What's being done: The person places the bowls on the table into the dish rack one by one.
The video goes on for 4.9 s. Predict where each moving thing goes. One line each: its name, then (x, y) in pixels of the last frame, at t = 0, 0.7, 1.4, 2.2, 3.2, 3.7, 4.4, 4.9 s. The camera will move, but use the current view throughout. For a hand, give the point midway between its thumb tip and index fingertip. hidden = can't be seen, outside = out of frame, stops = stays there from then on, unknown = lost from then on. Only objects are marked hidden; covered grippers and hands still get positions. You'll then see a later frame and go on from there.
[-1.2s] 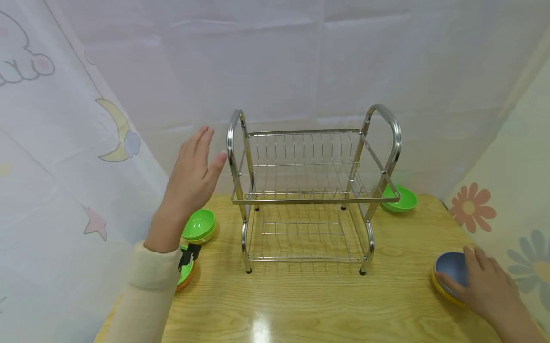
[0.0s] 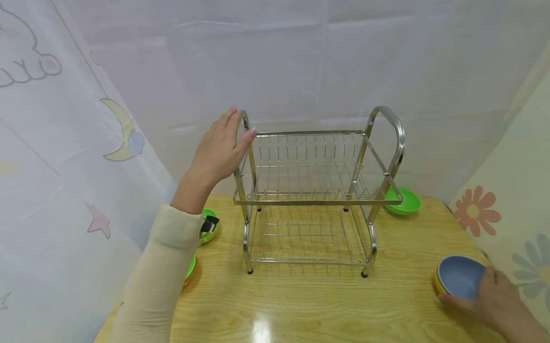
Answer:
blue bowl: (463, 277) (463, 276) (466, 275) (450, 264) (418, 269) (406, 271) (382, 266) (366, 267)
right hand: (476, 285) (479, 287) (480, 288) (461, 268) (424, 269) (408, 269) (384, 264) (370, 263)

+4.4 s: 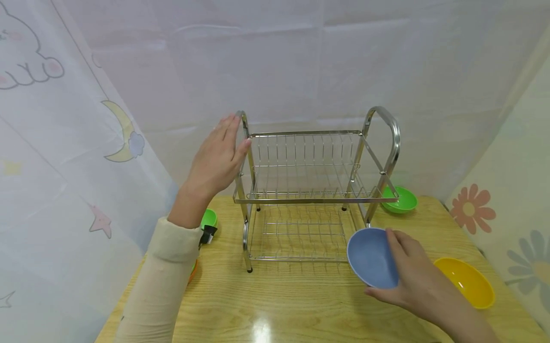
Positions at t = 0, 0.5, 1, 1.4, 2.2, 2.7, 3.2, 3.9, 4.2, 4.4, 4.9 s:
blue bowl: (374, 258) (359, 258) (345, 258) (335, 257) (321, 262) (314, 264) (310, 268) (305, 268) (305, 258) (303, 253) (308, 248)
left hand: (250, 127) (248, 135) (258, 163) (278, 200) (310, 255) (311, 262) (310, 268) (309, 268) (307, 260) (305, 255) (310, 250)
right hand: (381, 261) (367, 260) (353, 261) (343, 260) (327, 264) (322, 267) (317, 270) (310, 270) (317, 251) (324, 236) (321, 232)

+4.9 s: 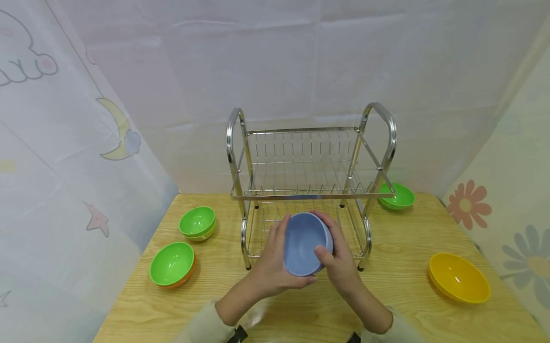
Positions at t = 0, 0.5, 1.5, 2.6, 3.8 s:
blue bowl: (307, 244) (310, 245) (297, 238) (277, 234) (269, 233)
left hand: (309, 246) (311, 246) (281, 227) (224, 142) (254, 107)
right hand: (319, 228) (319, 228) (303, 222) (276, 216) (265, 218)

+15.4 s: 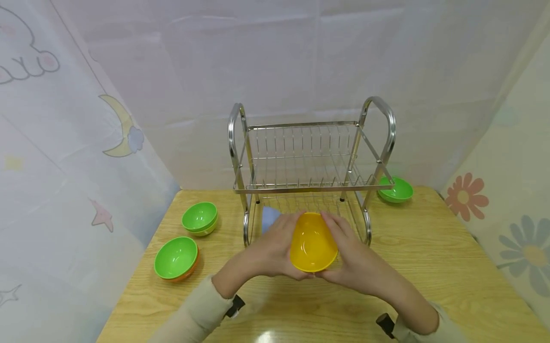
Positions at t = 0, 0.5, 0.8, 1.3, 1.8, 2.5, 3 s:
yellow bowl: (314, 243) (312, 232) (317, 234) (319, 238) (325, 231) (314, 225) (302, 222)
left hand: (315, 245) (314, 235) (320, 237) (323, 240) (307, 222) (251, 139) (253, 111)
right hand: (323, 245) (327, 225) (326, 219) (325, 223) (330, 219) (317, 210) (303, 209)

